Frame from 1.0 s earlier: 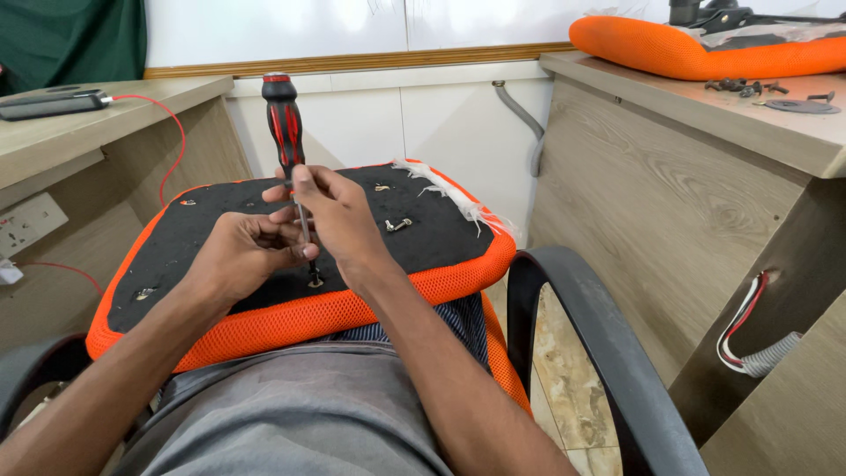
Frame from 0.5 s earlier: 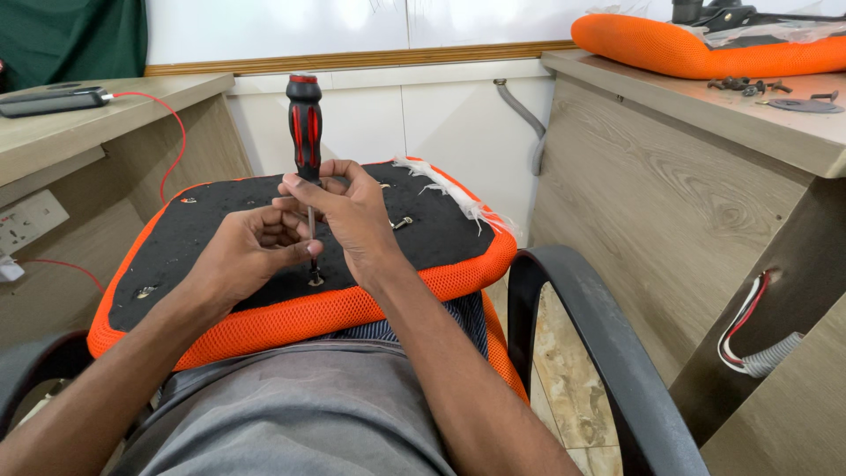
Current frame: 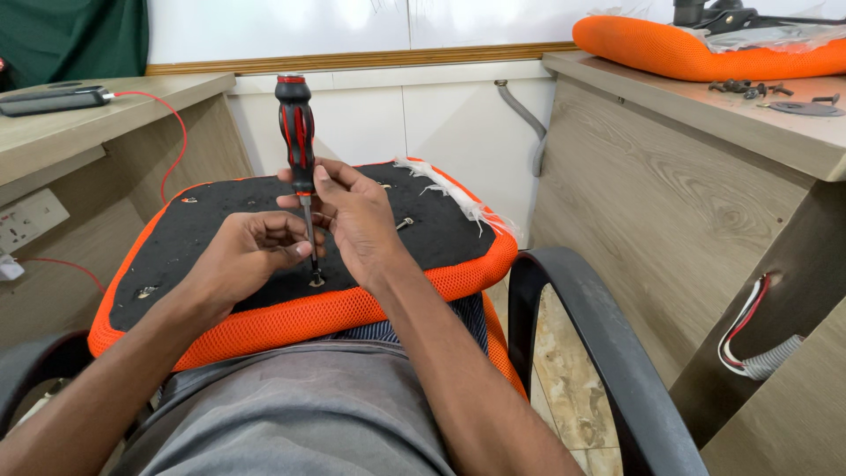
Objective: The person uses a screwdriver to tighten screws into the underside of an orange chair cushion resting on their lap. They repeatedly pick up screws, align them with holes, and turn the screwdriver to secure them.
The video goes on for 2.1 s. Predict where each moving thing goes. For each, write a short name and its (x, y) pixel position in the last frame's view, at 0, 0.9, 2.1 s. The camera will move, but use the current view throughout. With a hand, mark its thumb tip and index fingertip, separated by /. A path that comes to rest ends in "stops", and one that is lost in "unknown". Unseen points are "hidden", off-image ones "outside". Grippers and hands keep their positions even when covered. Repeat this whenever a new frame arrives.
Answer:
right hand: (317, 169)/(299, 161) (299, 181)/(296, 180) (306, 170)/(280, 170)

